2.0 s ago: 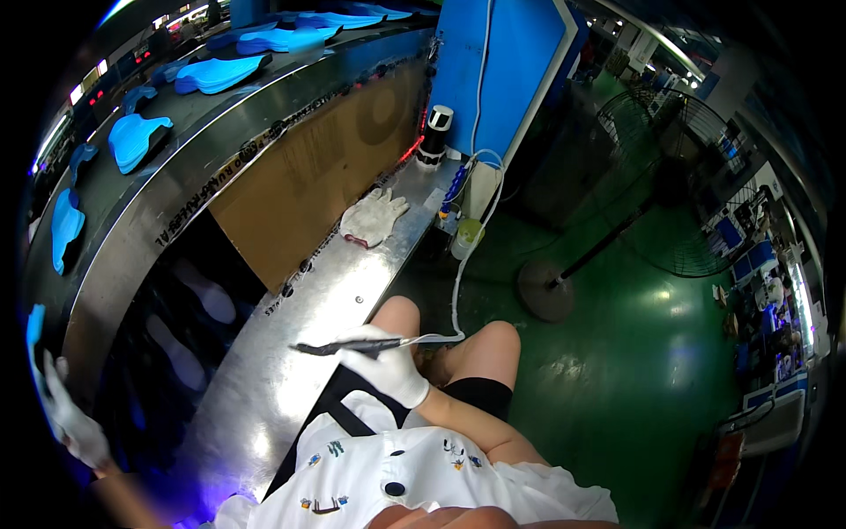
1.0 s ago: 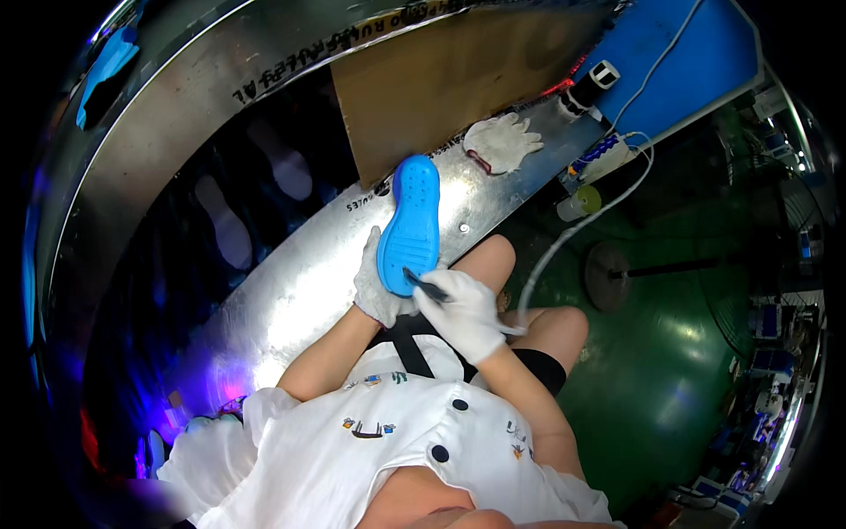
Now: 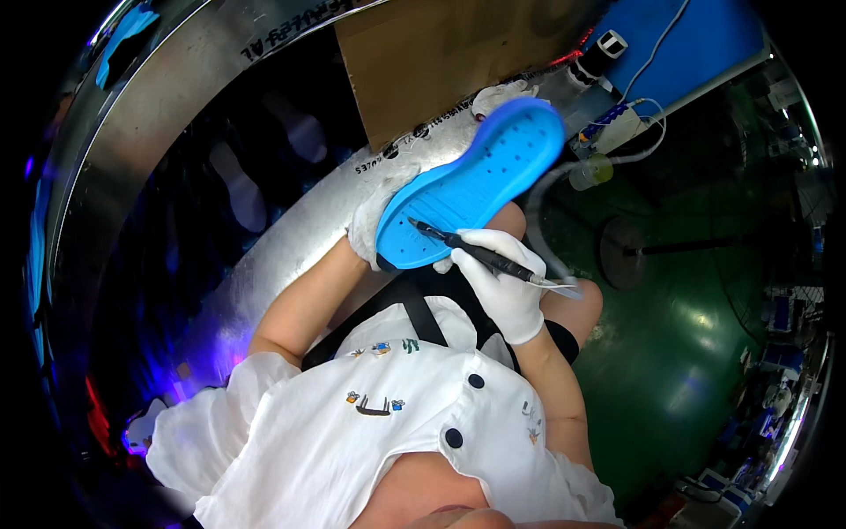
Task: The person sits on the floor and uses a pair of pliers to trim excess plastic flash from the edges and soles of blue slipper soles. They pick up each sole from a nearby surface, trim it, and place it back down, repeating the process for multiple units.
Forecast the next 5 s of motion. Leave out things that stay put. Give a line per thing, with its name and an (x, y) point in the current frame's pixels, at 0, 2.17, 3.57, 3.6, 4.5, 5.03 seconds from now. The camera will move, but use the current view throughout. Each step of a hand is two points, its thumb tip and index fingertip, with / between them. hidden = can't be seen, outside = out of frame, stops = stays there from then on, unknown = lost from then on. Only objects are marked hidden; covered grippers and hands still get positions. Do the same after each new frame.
black applicator brush with tube: (478, 251) (488, 253) (588, 256) (587, 257) (469, 225) (475, 220)
blue shoe sole: (469, 185) hidden (134, 18) stops
blue shoe sole: hidden hidden (447, 208) (455, 206) (477, 173) (485, 155)
right hand: (454, 263)/(460, 242) (479, 264)/(487, 240) (574, 242)/(574, 230) (572, 243)/(571, 232) (457, 217)/(462, 206) (473, 206)/(483, 194)

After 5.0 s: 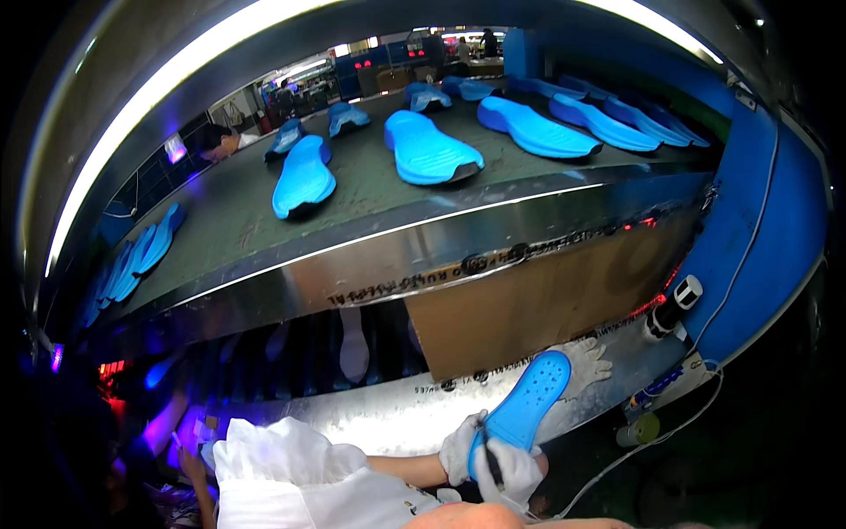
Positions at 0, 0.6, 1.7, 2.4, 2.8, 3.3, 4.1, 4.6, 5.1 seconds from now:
black applicator brush with tube: (492, 460) (461, 478) (454, 493) (466, 504) (453, 515) (464, 528) (466, 485) (462, 482) (505, 468)
blue shoe sole: (524, 407) (517, 402) (503, 416) (505, 446) (502, 428) (483, 402) (352, 209) (300, 121) hidden
blue shoe sole: hidden hidden hidden hidden hidden hidden (149, 238) (174, 218) (308, 327)
left hand: (494, 407)/(527, 422) (480, 404)/(532, 430) (448, 375)/(513, 411) (491, 405)/(505, 422) (468, 385)/(488, 389) (435, 357)/(463, 403) (183, 204)/(205, 202) (175, 210)/(173, 210) unknown
right hand: (496, 449)/(507, 442) (462, 471)/(472, 454) (444, 498)/(446, 489) (451, 502)/(448, 492) (453, 516)/(447, 505) (453, 522)/(448, 514) (449, 490)/(462, 476) (444, 486)/(451, 472) (483, 462)/(489, 453)

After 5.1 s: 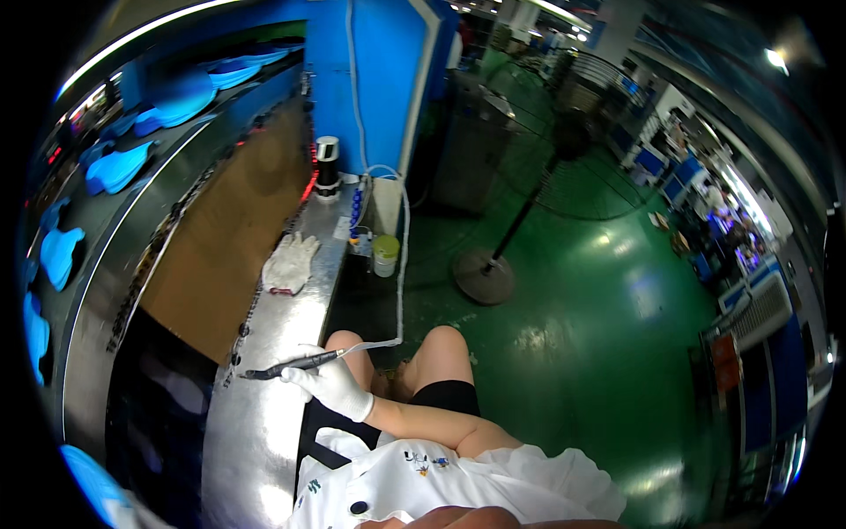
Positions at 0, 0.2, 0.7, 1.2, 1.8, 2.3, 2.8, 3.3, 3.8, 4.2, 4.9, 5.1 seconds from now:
black applicator brush with tube: (291, 366) (288, 355) (297, 336) (270, 355) (264, 373) (283, 405) (287, 444) (283, 440) (279, 418) (287, 386) (295, 392) (276, 413)
blue shoe sole: (130, 447) (198, 408) (239, 393) (244, 359) (246, 364) (238, 361) (253, 360) (284, 376) (263, 359) (253, 356) (96, 379) hidden
right hand: (275, 380)/(272, 372) (279, 366)/(276, 354) (265, 352)/(267, 349) (259, 368)/(257, 358) (259, 390)/(251, 382) (270, 412)/(263, 399) (296, 446)/(280, 441) (289, 441)/(274, 438) (296, 419)/(273, 415) (303, 396)/(275, 394) (292, 409)/(283, 387) (278, 423)/(266, 405)

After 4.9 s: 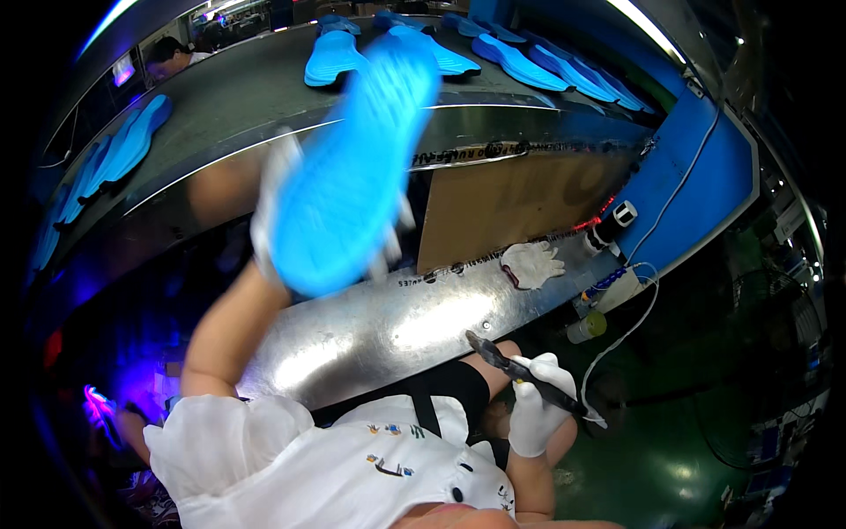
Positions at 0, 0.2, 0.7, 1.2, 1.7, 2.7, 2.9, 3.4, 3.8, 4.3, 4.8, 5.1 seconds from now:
black applicator brush with tube: (526, 374) (486, 366) (484, 360) (512, 350) (488, 312) (493, 331) (432, 366) (466, 351) (440, 356) (445, 383) (458, 380) (466, 378)
blue shoe sole: (357, 165) (260, 6) (259, 50) (259, 50) hidden hidden hidden hidden hidden hidden hidden hidden
blue shoe sole: (136, 138) (136, 138) (135, 140) (235, 204) (439, 307) (458, 305) (460, 295) (458, 296) (466, 291) (472, 330) (468, 328) (463, 311)
left hand: (288, 129)/(386, 139) (199, 26)/(234, 35) (120, 175)/(114, 171) (285, 320)/(275, 307) (402, 305)/(422, 313) (408, 300)/(462, 312) (413, 294)/(474, 310) (419, 275)/(472, 288) (421, 267)/(475, 281) (449, 277)/(463, 298) (466, 280)/(475, 286) (447, 259)/(464, 266)
right hand: (508, 380)/(522, 362) (476, 372)/(487, 354) (473, 362)/(479, 347) (503, 349)/(511, 340) (482, 312)/(486, 312) (478, 324)/(488, 316) (441, 350)/(445, 340) (451, 349)/(458, 342) (437, 350)/(445, 338) (439, 383)/(435, 368) (458, 382)/(449, 366) (469, 385)/(462, 369)

